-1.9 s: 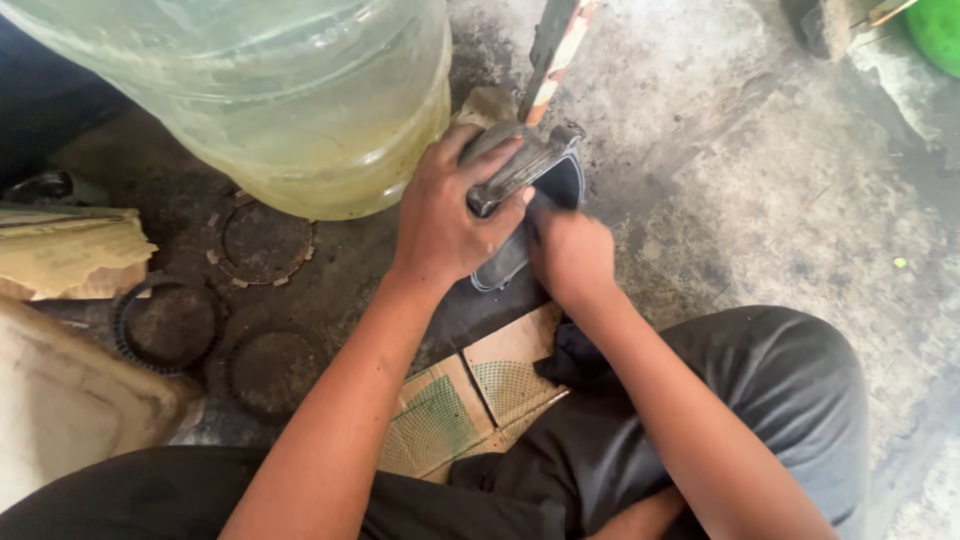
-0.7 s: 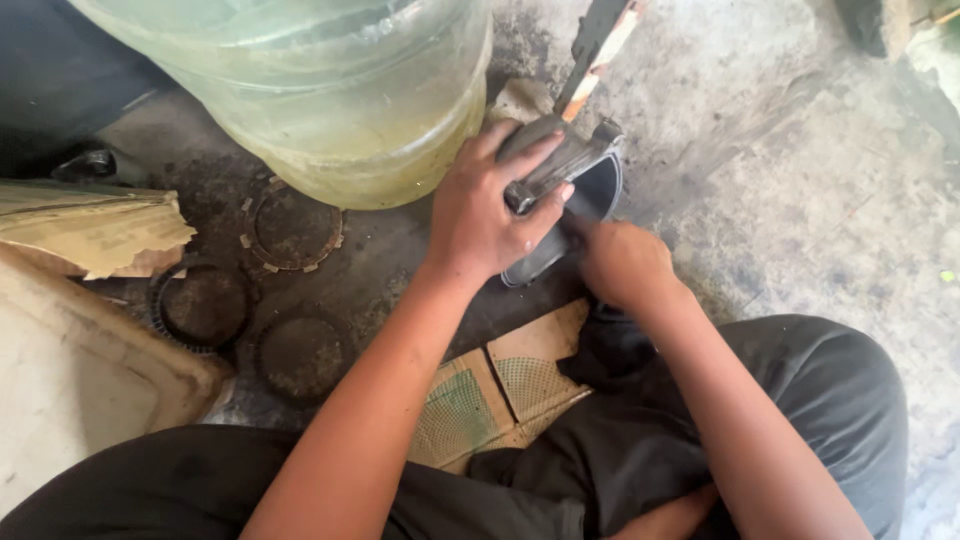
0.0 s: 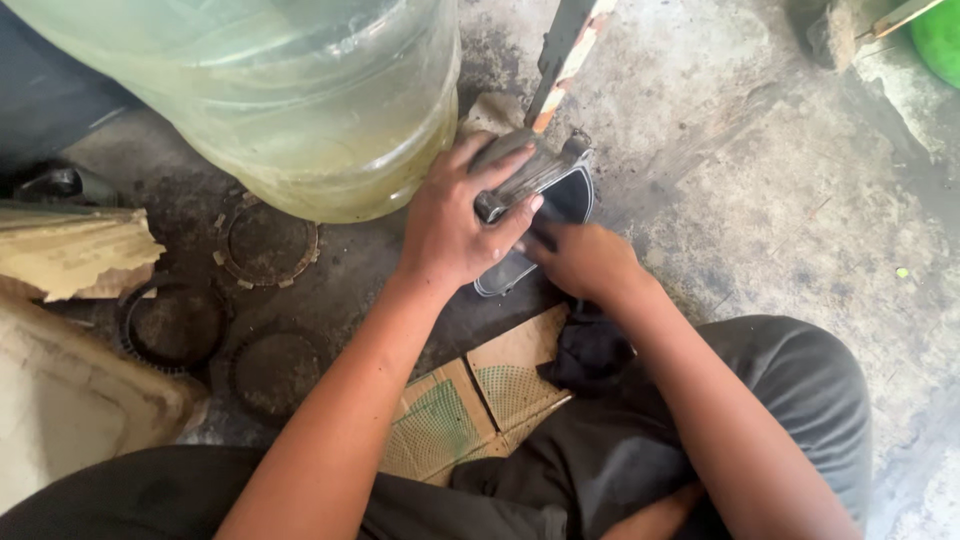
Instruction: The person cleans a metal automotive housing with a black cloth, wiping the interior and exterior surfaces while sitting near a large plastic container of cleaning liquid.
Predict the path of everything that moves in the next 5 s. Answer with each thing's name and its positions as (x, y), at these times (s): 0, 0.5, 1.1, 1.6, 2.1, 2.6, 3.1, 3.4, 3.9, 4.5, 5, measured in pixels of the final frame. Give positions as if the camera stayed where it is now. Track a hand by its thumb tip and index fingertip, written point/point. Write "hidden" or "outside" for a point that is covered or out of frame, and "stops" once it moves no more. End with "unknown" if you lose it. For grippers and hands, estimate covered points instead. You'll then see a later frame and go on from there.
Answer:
gray metal housing: (531, 210) (533, 210) (532, 206) (535, 212) (539, 202) (545, 206) (534, 219) (536, 214) (537, 212) (542, 203) (546, 197)
black cloth: (583, 351) (583, 351) (583, 351) (583, 351) (583, 351) (583, 351) (583, 351) (583, 351) (591, 321) (553, 328) (570, 300)
thin dark abrasive stick: (546, 237) (544, 246) (548, 249) (555, 236) (488, 274) (504, 254) (540, 403) (542, 390) stops
right hand: (523, 256)/(541, 230) (519, 255)/(531, 228) (533, 270)/(542, 245) (535, 268)/(552, 233) (478, 291)/(488, 257) (517, 305)/(493, 257) (552, 410)/(512, 393) (632, 261)/(653, 255) (575, 273)/(586, 254) (501, 266)/(499, 256) (498, 266)/(500, 256)

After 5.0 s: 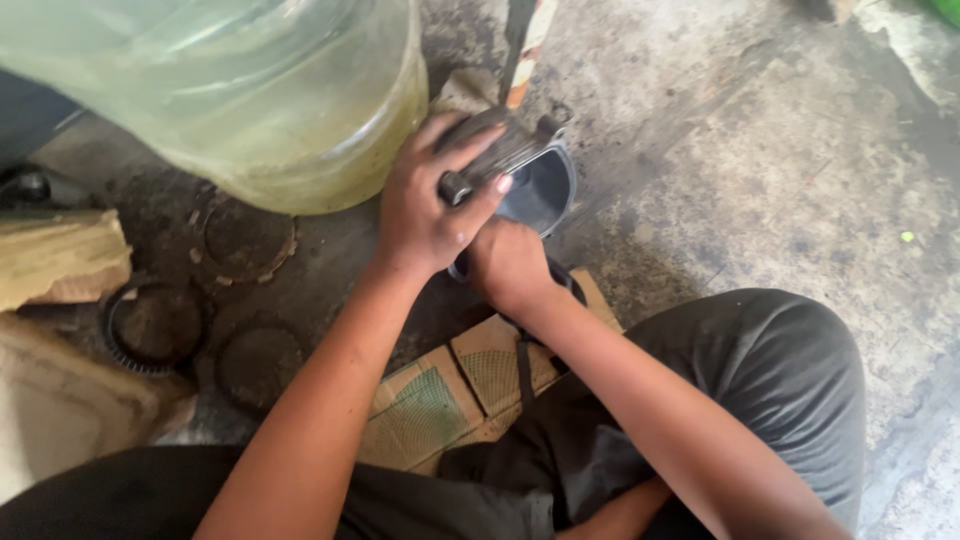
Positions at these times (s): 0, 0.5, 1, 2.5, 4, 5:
black cloth: (540, 288) (532, 295) (529, 307) (537, 311) (566, 295) (663, 257)
right hand: (475, 256)/(476, 245) (551, 252)/(552, 249) (542, 241)/(542, 242) (472, 295)/(472, 265) (514, 385)/(499, 349) (511, 393)/(501, 378)

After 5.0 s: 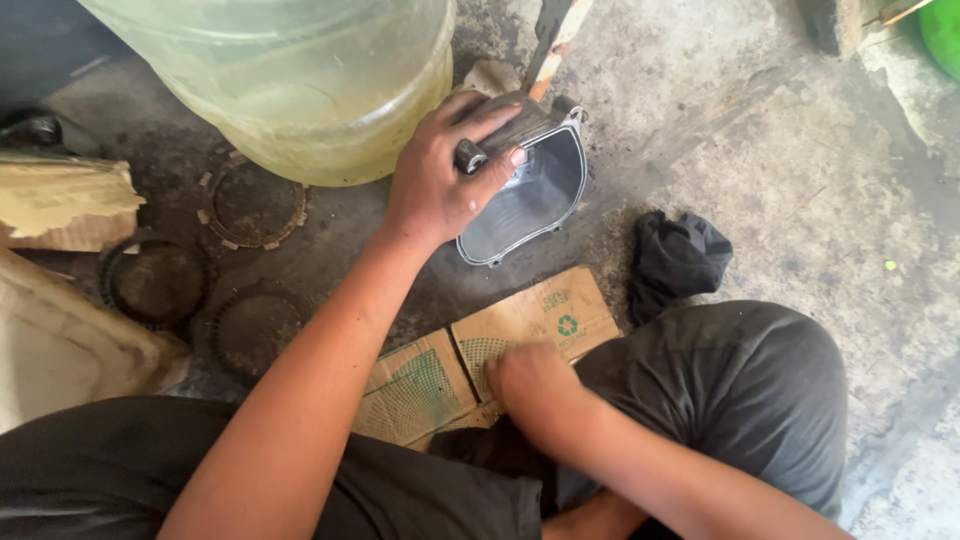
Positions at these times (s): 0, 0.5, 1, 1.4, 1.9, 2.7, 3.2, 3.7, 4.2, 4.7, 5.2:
gray metal housing: (518, 180) (510, 178) (501, 164) (501, 152) (499, 152) (508, 157) (508, 163) (503, 165) (511, 178) (510, 139) (516, 141)
thin dark abrasive stick: hidden hidden hidden hidden (504, 215) (513, 232) (515, 234) (504, 221) (511, 231) hidden hidden
left hand: (519, 161)/(512, 109) (481, 172)/(505, 108) (542, 184)/(520, 123) (546, 166)/(520, 131) (528, 157)/(522, 123) (540, 161)/(530, 128) (533, 170)/(535, 138) (513, 163)/(522, 126) (505, 179)/(528, 129) (488, 164)/(524, 124) (486, 154)/(522, 114)
right hand: (507, 383)/(498, 368) (519, 393)/(507, 375) (501, 383)/(500, 367) (501, 218)/(506, 205) (513, 254)/(499, 214) (522, 264)/(509, 215) (510, 255)/(510, 224) (493, 236)/(499, 195) (509, 258)/(512, 214) (494, 233)/(507, 236) (505, 220)/(514, 209)

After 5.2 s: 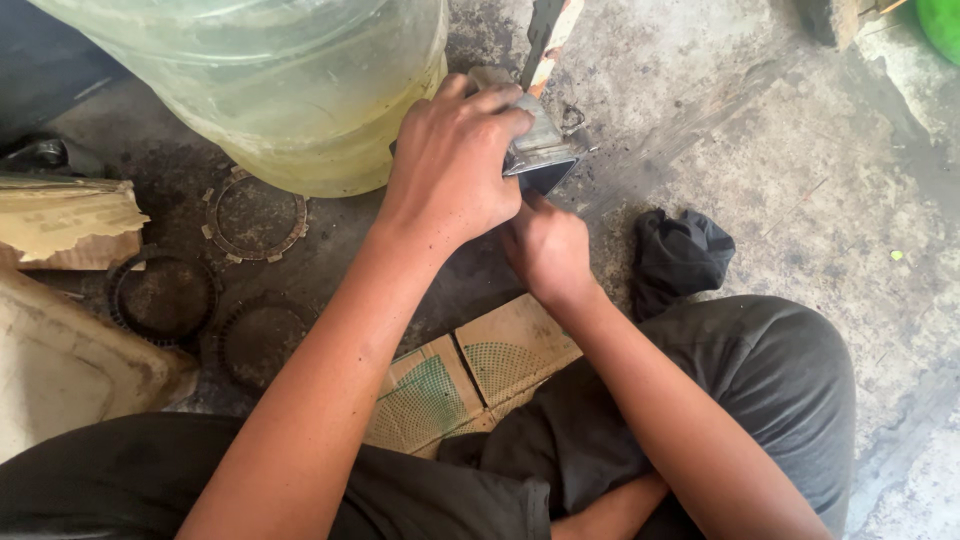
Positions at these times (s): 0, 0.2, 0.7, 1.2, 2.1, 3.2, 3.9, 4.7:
gray metal housing: (513, 152) (518, 154) (516, 158) (515, 156) (527, 154) (529, 167) (512, 163) (526, 152)
thin dark abrasive stick: hidden hidden (522, 222) hidden hidden hidden hidden (511, 242)
left hand: (483, 166)/(518, 124) (492, 174)/(521, 127) (484, 166)/(518, 123) (493, 169)/(520, 125) (497, 175)/(535, 135) (501, 192)/(550, 162) (494, 188)/(535, 162) (500, 182)/(545, 145)
right hand: (505, 229)/(514, 218) (516, 224)/(523, 190) (522, 250)/(510, 229) (511, 244)/(512, 230) (499, 234)/(512, 244) (497, 242)/(509, 248) (481, 239)/(490, 242) (505, 256)/(513, 248)

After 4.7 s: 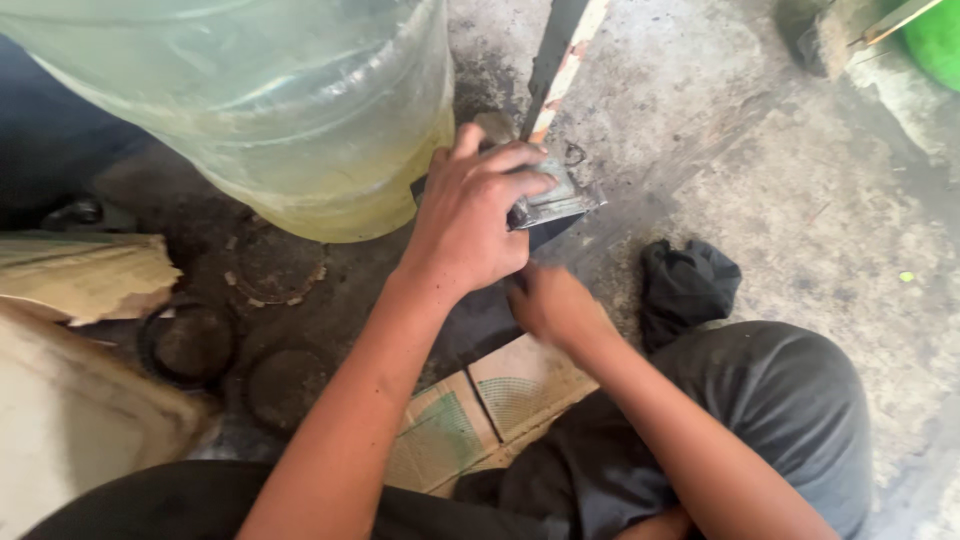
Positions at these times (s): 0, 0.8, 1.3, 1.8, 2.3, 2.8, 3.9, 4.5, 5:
gray metal housing: (528, 198) (535, 210) (523, 222) (529, 215) (520, 205) (516, 204) (512, 201) (515, 198) (507, 198)
black cloth: (689, 289) (689, 289) (689, 289) (689, 289) (689, 289) (689, 289) (673, 291) (599, 305) (589, 311)
thin dark abrasive stick: (521, 280) (534, 292) (527, 298) (520, 304) (514, 293) (509, 282) (534, 371) stops
left hand: (505, 228)/(546, 190) (522, 237)/(558, 198) (508, 239)/(548, 200) (515, 238)/(557, 204) (504, 234)/(536, 200) (493, 229)/(535, 193) (505, 221)/(533, 189) (496, 222)/(535, 183) (494, 216)/(526, 181)
right hand: (517, 291)/(525, 282) (537, 313)/(537, 291) (511, 282)/(525, 286) (520, 321)/(520, 300) (508, 279)/(525, 285) (514, 297)/(514, 278) (666, 312)/(662, 292) (510, 283)/(513, 248) (515, 261)/(514, 240)

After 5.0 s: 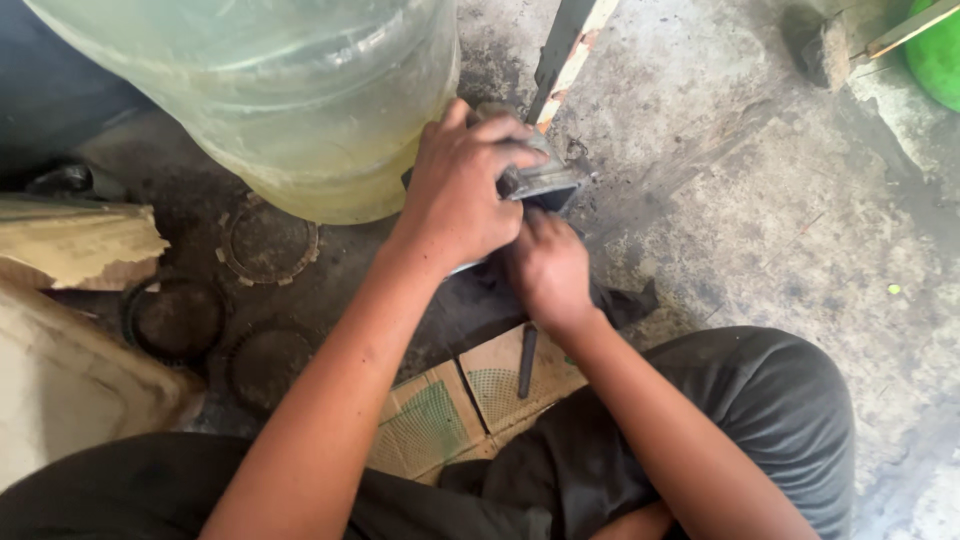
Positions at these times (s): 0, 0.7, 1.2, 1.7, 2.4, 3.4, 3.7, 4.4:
gray metal housing: (513, 183) (514, 230) (514, 224) (506, 215) (490, 231) (561, 226) (555, 217) (552, 234)
black cloth: (588, 300) (599, 315) (633, 363) (654, 330) stops
thin dark abrasive stick: (526, 361) (526, 361) (526, 361) (526, 361) (511, 304) (529, 284) (534, 279) (593, 261)
left hand: (498, 200)/(534, 166) (491, 203)/(507, 172) (488, 196)/(500, 154) (481, 182)/(484, 164) (492, 203)/(500, 152) (579, 293)/(590, 176) (536, 251)/(555, 172) (497, 178)/(497, 179)
right hand: (514, 249)/(515, 228) (514, 288)/(511, 280) (652, 307)/(637, 289) (537, 359)/(507, 333) (524, 347)/(514, 318) (550, 284)/(551, 286) (538, 288)/(534, 275) (609, 268)/(600, 253)

